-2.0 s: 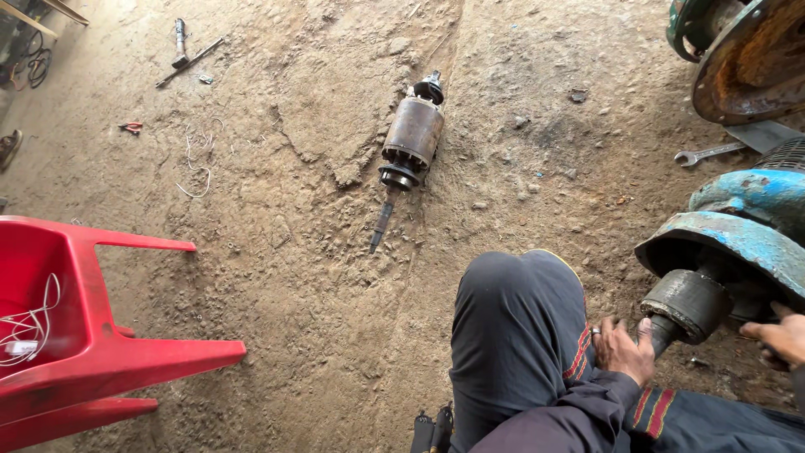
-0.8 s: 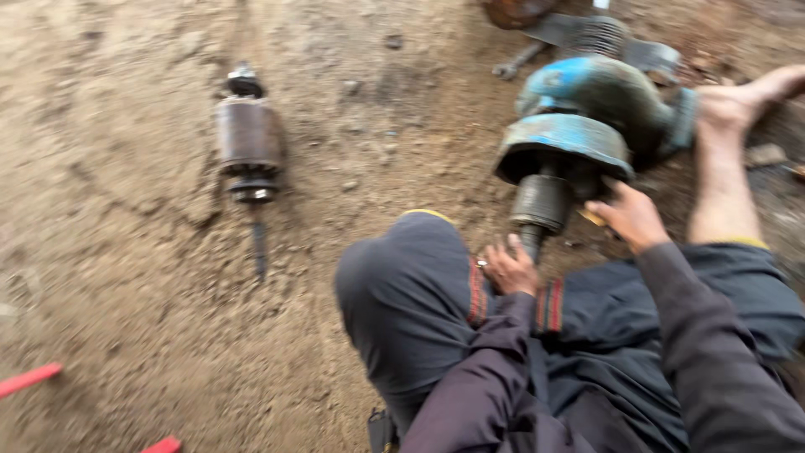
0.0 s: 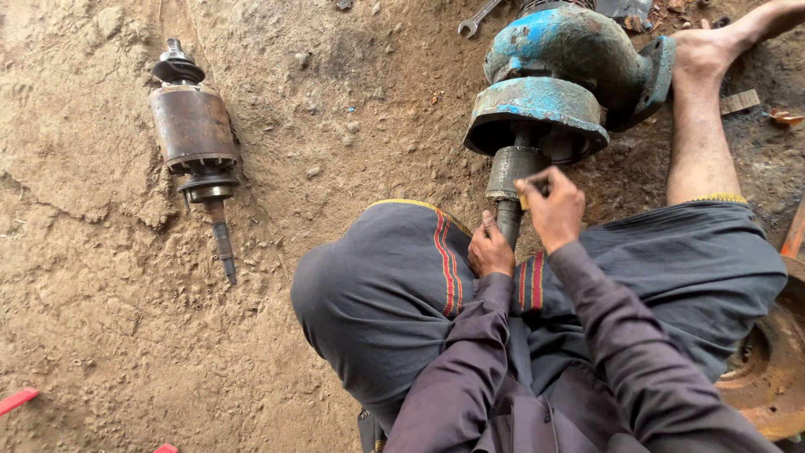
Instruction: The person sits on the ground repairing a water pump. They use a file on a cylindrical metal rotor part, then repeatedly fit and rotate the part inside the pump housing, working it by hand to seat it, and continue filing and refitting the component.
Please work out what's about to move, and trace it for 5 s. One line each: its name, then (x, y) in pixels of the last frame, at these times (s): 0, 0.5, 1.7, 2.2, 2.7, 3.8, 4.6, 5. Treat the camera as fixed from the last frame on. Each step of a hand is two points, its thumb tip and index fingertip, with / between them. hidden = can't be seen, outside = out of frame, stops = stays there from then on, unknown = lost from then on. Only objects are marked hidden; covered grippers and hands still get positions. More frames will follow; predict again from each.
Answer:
small yellow abrasive piece: (526, 196) (520, 160) (524, 168) (521, 202) (538, 191) (527, 201) (519, 165) (518, 172)
right hand: (525, 170)/(535, 171) (511, 159)/(526, 155) (514, 163)/(531, 163) (517, 174)/(529, 175) (538, 164)/(556, 146) (535, 175)/(542, 175) (511, 161)/(527, 162) (511, 163)/(525, 165)

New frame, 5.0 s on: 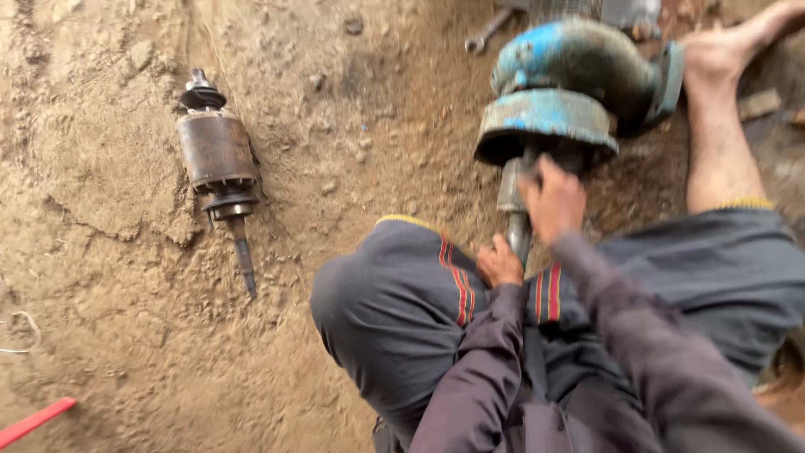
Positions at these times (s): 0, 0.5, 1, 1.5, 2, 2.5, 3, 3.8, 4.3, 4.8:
small yellow abrasive piece: (528, 184) (530, 210) (531, 190) (542, 161) (537, 161) (533, 162) (529, 162) (533, 181) (534, 211) (538, 175)
left hand: (497, 229)/(502, 242) (491, 230)/(497, 237) (497, 230)/(495, 236) (497, 234)/(498, 242) (498, 233)/(503, 239) (502, 232)/(507, 238) (500, 235)/(503, 242) (495, 233)/(496, 239) (493, 234)/(492, 237) (530, 254)/(497, 237)

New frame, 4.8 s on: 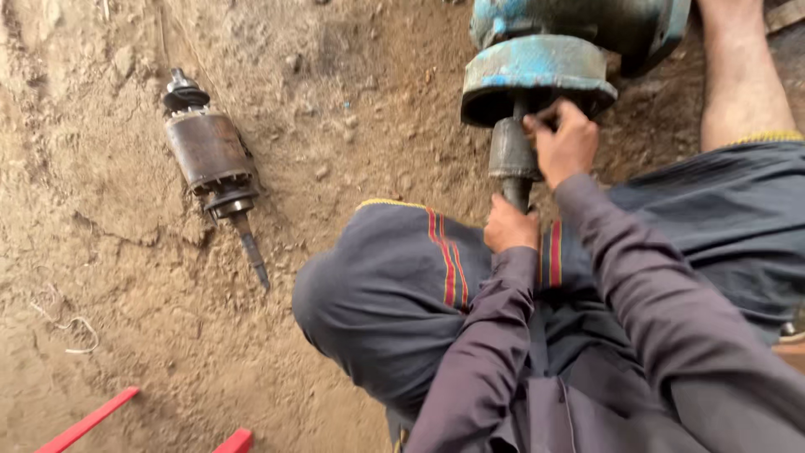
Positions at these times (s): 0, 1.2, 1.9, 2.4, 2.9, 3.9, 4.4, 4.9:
small yellow abrasive piece: (533, 128) (609, 234) (535, 168) (533, 132) (534, 137) (530, 118) (528, 141) (526, 163)
grey cylindrical pump rotor on shaft: (516, 150) (518, 141) (530, 141) (535, 149) (532, 148) (534, 151) (528, 150) (527, 150)
left hand: (537, 214)/(500, 200) (529, 204)/(515, 199) (546, 200)/(521, 192) (556, 207)/(529, 200) stops
right hand: (524, 130)/(538, 134) (617, 230)/(621, 236) (531, 146)/(546, 150) (528, 133)/(546, 130) (526, 138)/(540, 134) (527, 131)/(544, 123) (515, 139)/(527, 134) (523, 145)/(538, 136)

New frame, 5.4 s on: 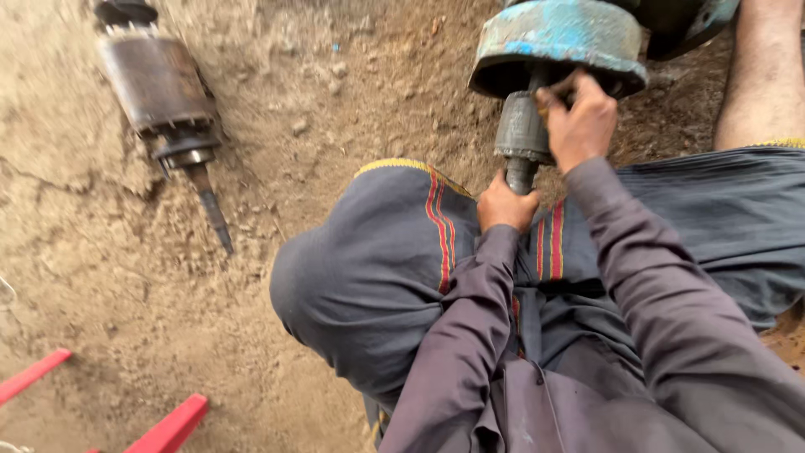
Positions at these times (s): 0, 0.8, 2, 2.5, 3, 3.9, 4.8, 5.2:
small yellow abrasive piece: (545, 106) (545, 118) (540, 159) (553, 128) (547, 130) (543, 151) (547, 132) (552, 119)
right hand: (541, 112)/(556, 114) (543, 113)/(557, 117) (553, 124)/(566, 128) (552, 120)/(566, 121) (548, 118)/(562, 120) (544, 117)/(562, 121) (537, 117)/(561, 122) (550, 117)/(572, 123)

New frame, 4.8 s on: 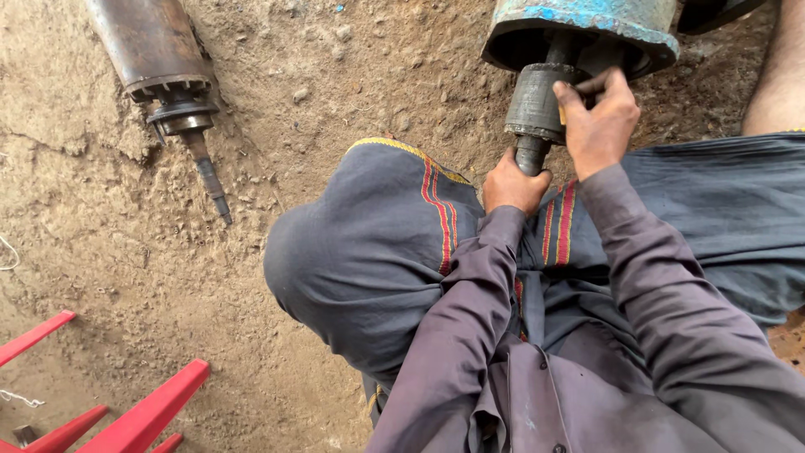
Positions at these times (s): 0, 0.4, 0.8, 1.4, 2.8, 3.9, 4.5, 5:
small yellow abrasive piece: (563, 108) (570, 94) (571, 119) (581, 89) (554, 80) (553, 77) (557, 88) (550, 87)
right hand: (555, 91)/(580, 98) (568, 91)/(592, 99) (575, 96)/(597, 102) (574, 95)/(597, 93) (546, 88)/(569, 92) (542, 89)/(568, 92) (549, 91)/(571, 98) (542, 83)/(566, 86)

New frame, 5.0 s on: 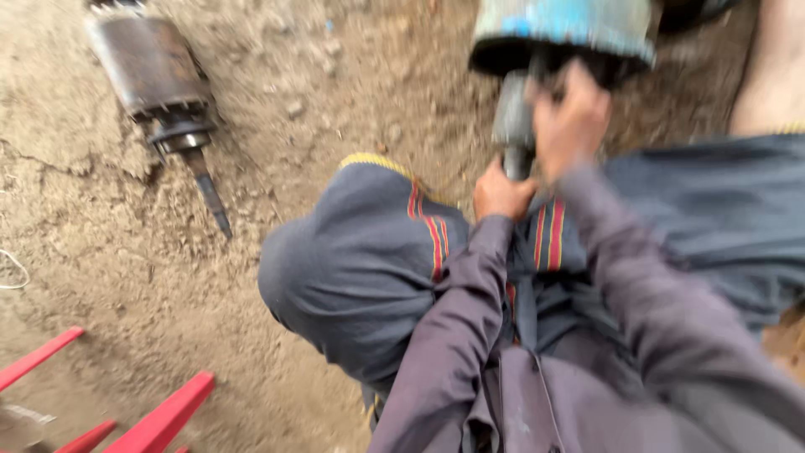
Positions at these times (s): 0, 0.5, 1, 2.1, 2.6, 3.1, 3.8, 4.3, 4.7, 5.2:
small yellow abrasive piece: (536, 96) (538, 91) (539, 85) (545, 122) (552, 118) (558, 88) (543, 92) (522, 127) hidden hidden
right hand: (527, 91)/(551, 94) (508, 105)/(523, 99) (527, 100)/(546, 101) (549, 108)/(576, 111) (542, 110)/(559, 111) (547, 95)/(568, 100) (536, 98)/(557, 102) (513, 105)/(537, 87) (514, 98)/(528, 91) (524, 107)/(534, 98)

